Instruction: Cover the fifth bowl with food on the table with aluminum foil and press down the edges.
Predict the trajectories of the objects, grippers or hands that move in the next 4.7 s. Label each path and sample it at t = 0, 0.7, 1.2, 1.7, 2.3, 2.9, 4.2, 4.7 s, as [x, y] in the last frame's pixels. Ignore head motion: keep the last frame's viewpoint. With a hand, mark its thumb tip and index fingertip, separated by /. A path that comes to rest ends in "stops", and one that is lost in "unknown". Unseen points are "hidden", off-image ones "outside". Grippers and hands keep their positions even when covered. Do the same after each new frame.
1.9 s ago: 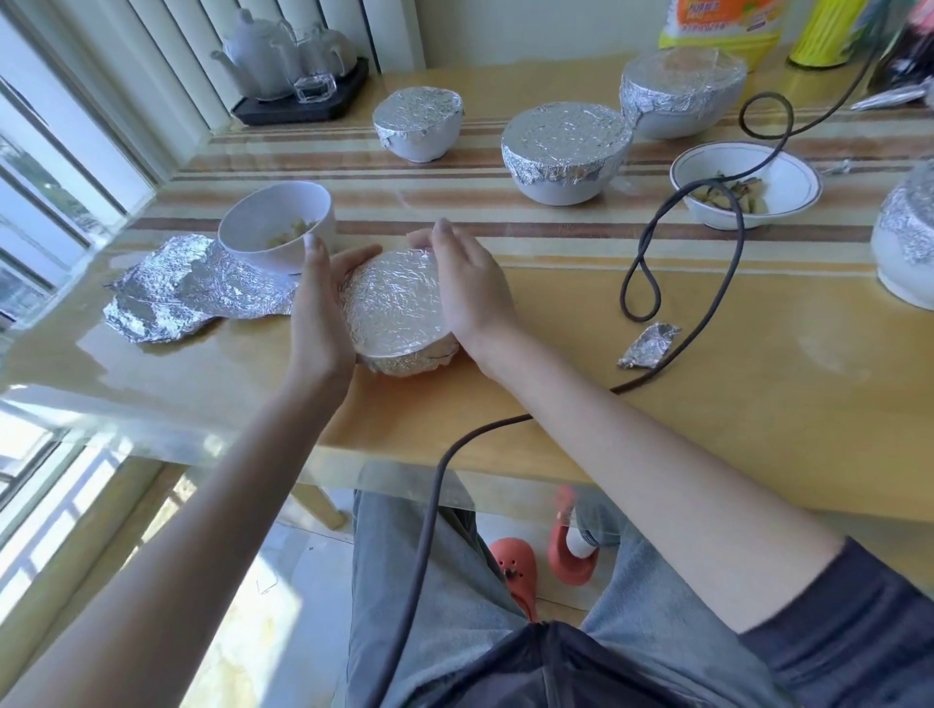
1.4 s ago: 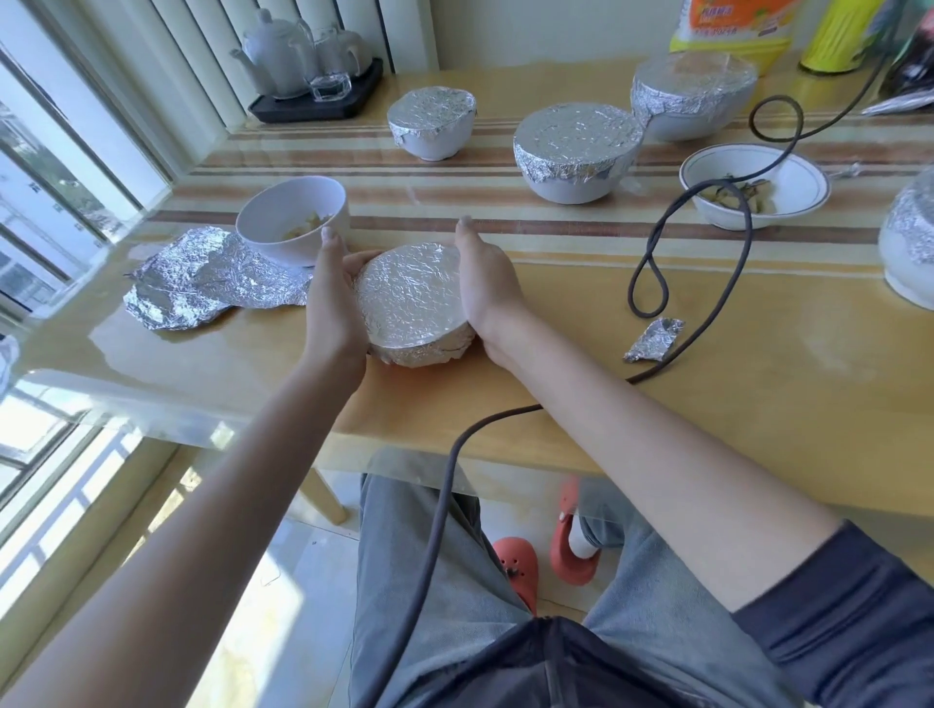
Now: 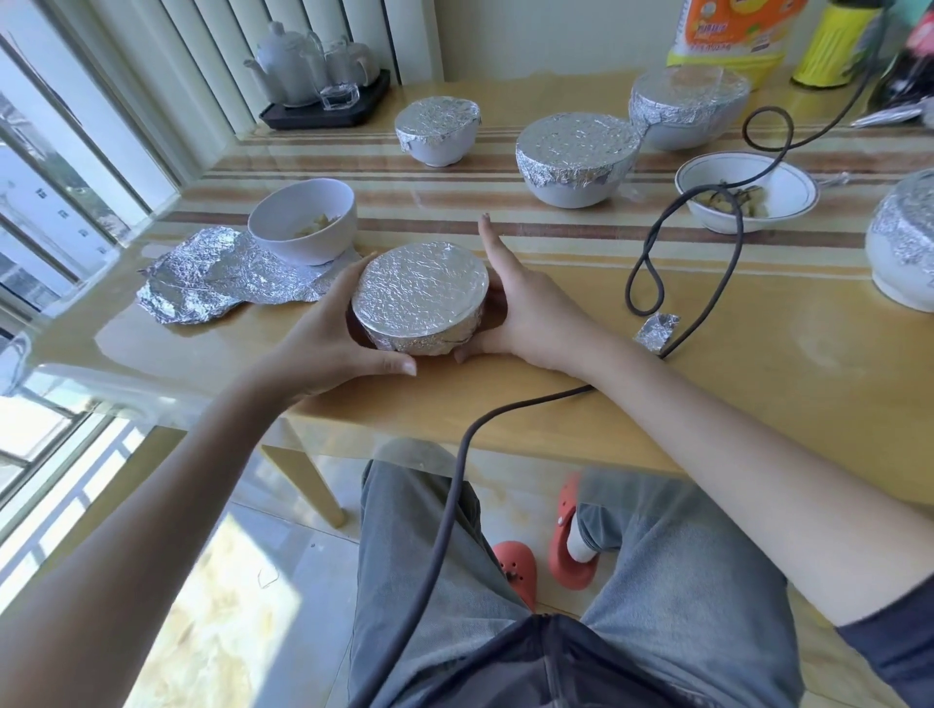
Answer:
foil-covered orange bowl: [420, 298] [421, 298] [420, 298] [431, 289] [479, 286] [485, 287] [475, 282] [478, 283]
left hand: [421, 371]/[391, 259] [415, 343]/[398, 297] [407, 347]/[392, 293] [396, 337]/[388, 265] [478, 360]/[541, 218] [475, 341]/[530, 241] [454, 374]/[519, 199] [455, 354]/[521, 230]
right hand: [448, 356]/[488, 210] [444, 360]/[447, 267] [445, 359]/[446, 265] [494, 304]/[480, 253] [477, 340]/[529, 283] [481, 321]/[527, 278] [496, 351]/[534, 296] [485, 325]/[524, 281]

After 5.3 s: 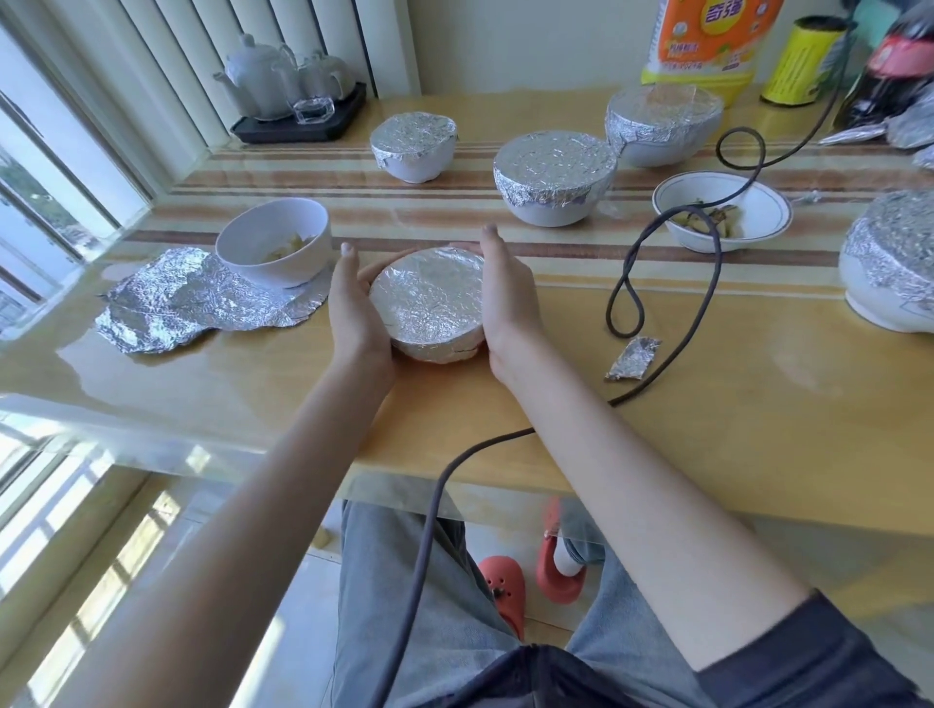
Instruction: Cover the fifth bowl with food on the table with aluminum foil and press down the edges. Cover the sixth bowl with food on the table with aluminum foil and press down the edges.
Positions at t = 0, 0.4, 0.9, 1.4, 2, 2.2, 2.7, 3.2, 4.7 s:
foil-covered orange bowl: [432, 304] [442, 308] [452, 307] [450, 288] [528, 57] [537, 86] [522, 114] stops
white bowl of food chunks: [274, 242] [274, 242] [274, 242] [274, 242] [274, 242] [274, 242] [274, 242] [274, 242] [385, 233]
round crinkled foil sheet: [260, 298] [260, 298] [260, 298] [260, 298] [260, 298] [260, 298] [260, 298] [260, 298] [256, 277]
left hand: [355, 246]/[424, 262] [351, 248]/[422, 268] [327, 247]/[392, 263] [323, 287]/[406, 285] [437, 31]/[496, 51] [463, 57]/[503, 84] [461, 94]/[481, 132] [387, 77]/[405, 61] [341, 316]/[308, 263]
right hand: [482, 226]/[465, 246] [512, 219]/[458, 249] [565, 227]/[521, 242] [543, 244]/[490, 262] outside/[547, 14] [574, 37]/[549, 44] [558, 66]/[536, 95] [482, 53]/[474, 48] [424, 221]/[410, 208]

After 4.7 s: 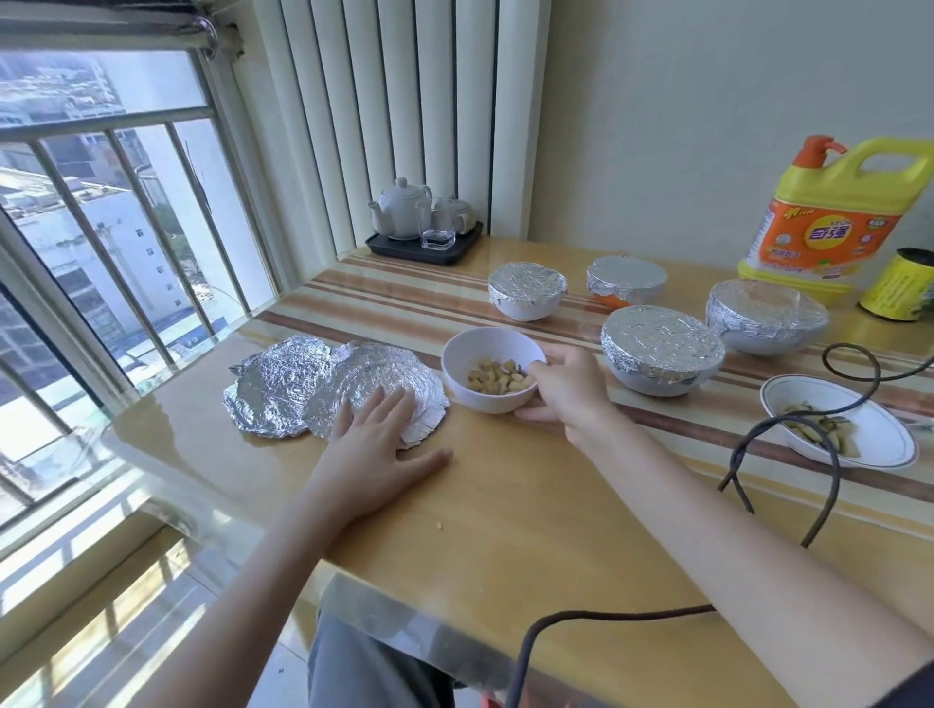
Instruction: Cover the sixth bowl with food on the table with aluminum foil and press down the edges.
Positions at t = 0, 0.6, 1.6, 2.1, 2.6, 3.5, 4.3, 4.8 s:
white bowl of food chunks: [493, 369] [539, 386] [495, 438] [495, 438] [495, 438] [495, 438] [495, 438] hidden
round crinkled foil sheet: [376, 391] [401, 415] [454, 379] [500, 431] [510, 439] [515, 296] [481, 345] [481, 345]
crinkled foil sheet: [277, 385] [277, 385] [277, 385] [385, 389] [453, 347] [398, 302] [495, 409] [484, 424]
left hand: [447, 448]/[416, 380] [431, 438]/[421, 411] [313, 328]/[319, 339] [381, 405]/[359, 375] [423, 334]/[408, 321] [365, 285]/[360, 294] [460, 367]/[440, 367] [436, 395]/[428, 399]
right hand: [533, 368]/[521, 353] [589, 385]/[562, 355] [472, 318]/[489, 322] [521, 355]/[530, 363] [531, 367]/[545, 394] [580, 289]/[576, 304] [505, 372]/[537, 344] [525, 377]/[504, 370]

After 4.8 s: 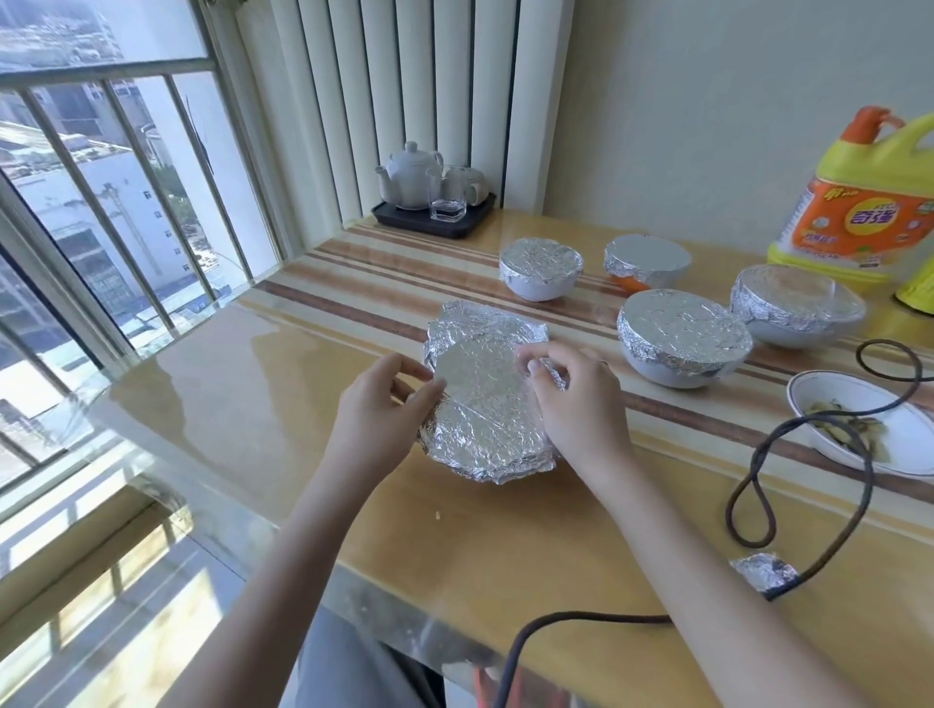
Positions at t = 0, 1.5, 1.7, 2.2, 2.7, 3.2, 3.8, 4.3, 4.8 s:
white bowl of food chunks: hidden [497, 422] [498, 421] [499, 423] [503, 426] [500, 435] [525, 442] [531, 445] [538, 446]
crinkled foil sheet: [489, 410] [497, 409] [497, 410] [499, 412] [504, 416] [500, 424] [526, 432] [531, 435] [539, 436]
left hand: [440, 378]/[431, 381] [504, 483]/[460, 358] [514, 486]/[454, 353] [483, 345]/[497, 351] [470, 348]/[477, 384] [483, 345]/[508, 366] [455, 355]/[477, 354] [488, 365]/[513, 370] [521, 344]/[547, 350]
right hand: [535, 362]/[512, 354] [534, 369]/[505, 359] [536, 362]/[515, 377] [519, 351]/[514, 387] [513, 345]/[521, 393] [547, 368]/[533, 390] [550, 344]/[531, 342] [544, 358]/[546, 404] [598, 376]/[585, 365]

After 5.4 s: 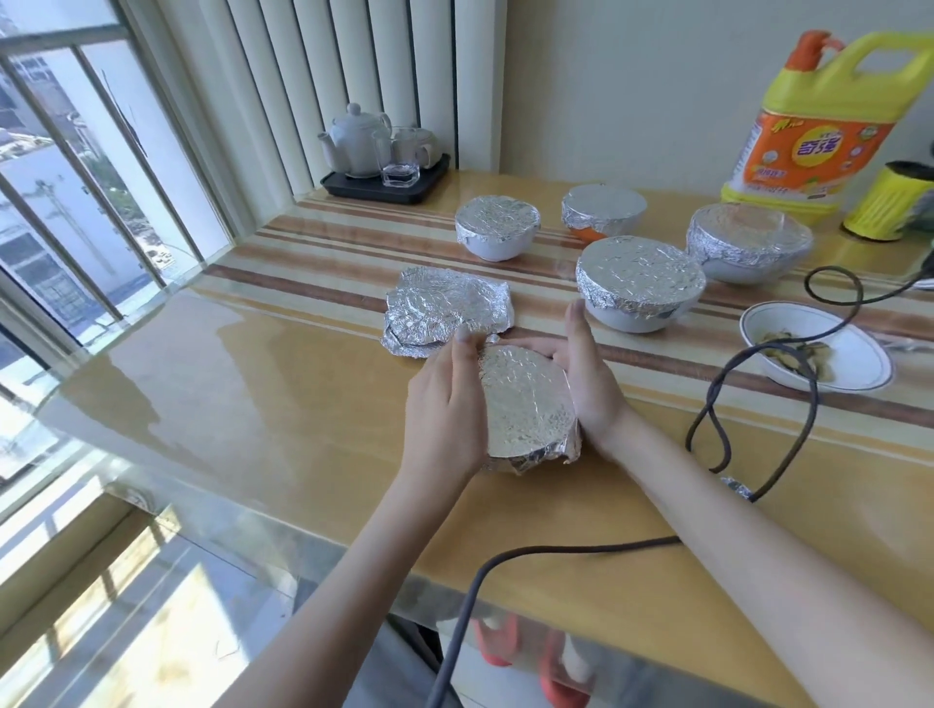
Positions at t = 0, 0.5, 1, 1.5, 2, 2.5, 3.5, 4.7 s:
white bowl of food chunks: [520, 409] [506, 418] [517, 420] [499, 424] [509, 428] [504, 422] [496, 430] [498, 443]
crinkled foil sheet: [520, 399] [506, 405] [518, 408] [499, 411] [509, 419] [504, 413] [497, 421] [499, 434]
left hand: [456, 328]/[493, 333] [503, 318]/[537, 348] [439, 347]/[474, 346] [475, 305]/[523, 349] [400, 320]/[450, 318] [461, 317]/[501, 348] [453, 323]/[498, 350] [391, 349]/[443, 340]
right hand: [567, 289]/[495, 350] [573, 359]/[571, 332] [603, 316]/[531, 333] [577, 342]/[527, 384] [637, 335]/[568, 337] [580, 338]/[511, 352] [580, 353]/[511, 355] [601, 356]/[568, 343]

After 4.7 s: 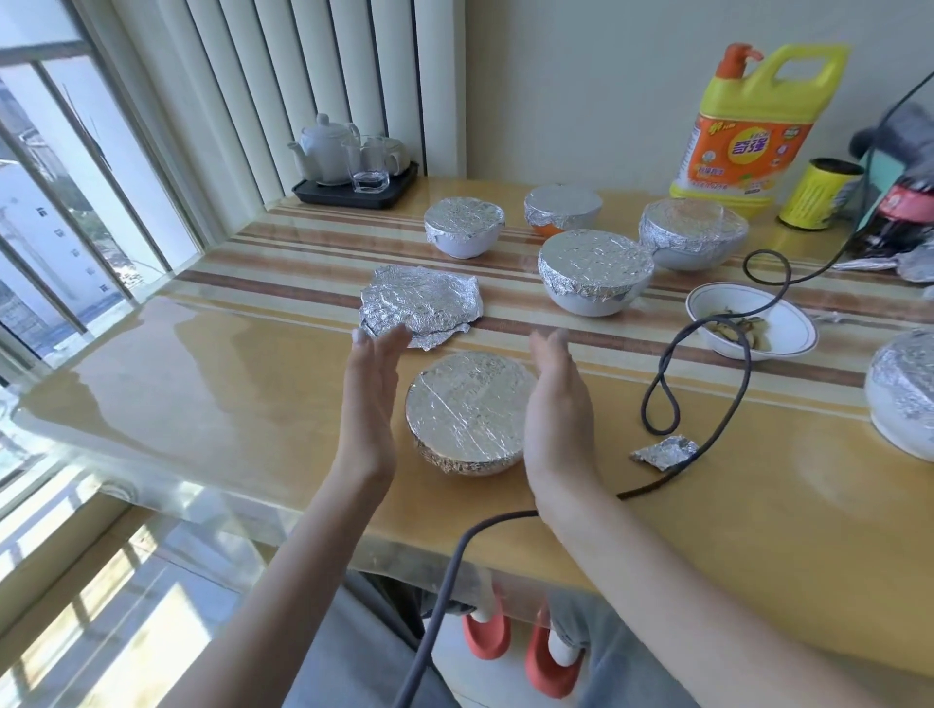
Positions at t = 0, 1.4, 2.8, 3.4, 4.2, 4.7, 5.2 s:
white bowl of food chunks: [470, 415] [495, 379] [509, 370] [514, 362] [525, 355] [523, 360] [531, 370]
crinkled foil sheet: [470, 406] [495, 369] [509, 360] [513, 352] [525, 345] [523, 350] [531, 360]
left hand: [366, 332]/[416, 326] [441, 297]/[489, 320] [439, 296]/[492, 326] [416, 282]/[459, 287] [449, 308]/[489, 301] [459, 280]/[519, 304] [452, 304]/[497, 310]
right hand: [558, 329]/[531, 322] [554, 299]/[508, 318] [555, 297]/[505, 314] [592, 319]/[574, 299] [589, 299]/[530, 291] [592, 302]/[550, 302] [644, 408]/[646, 402]

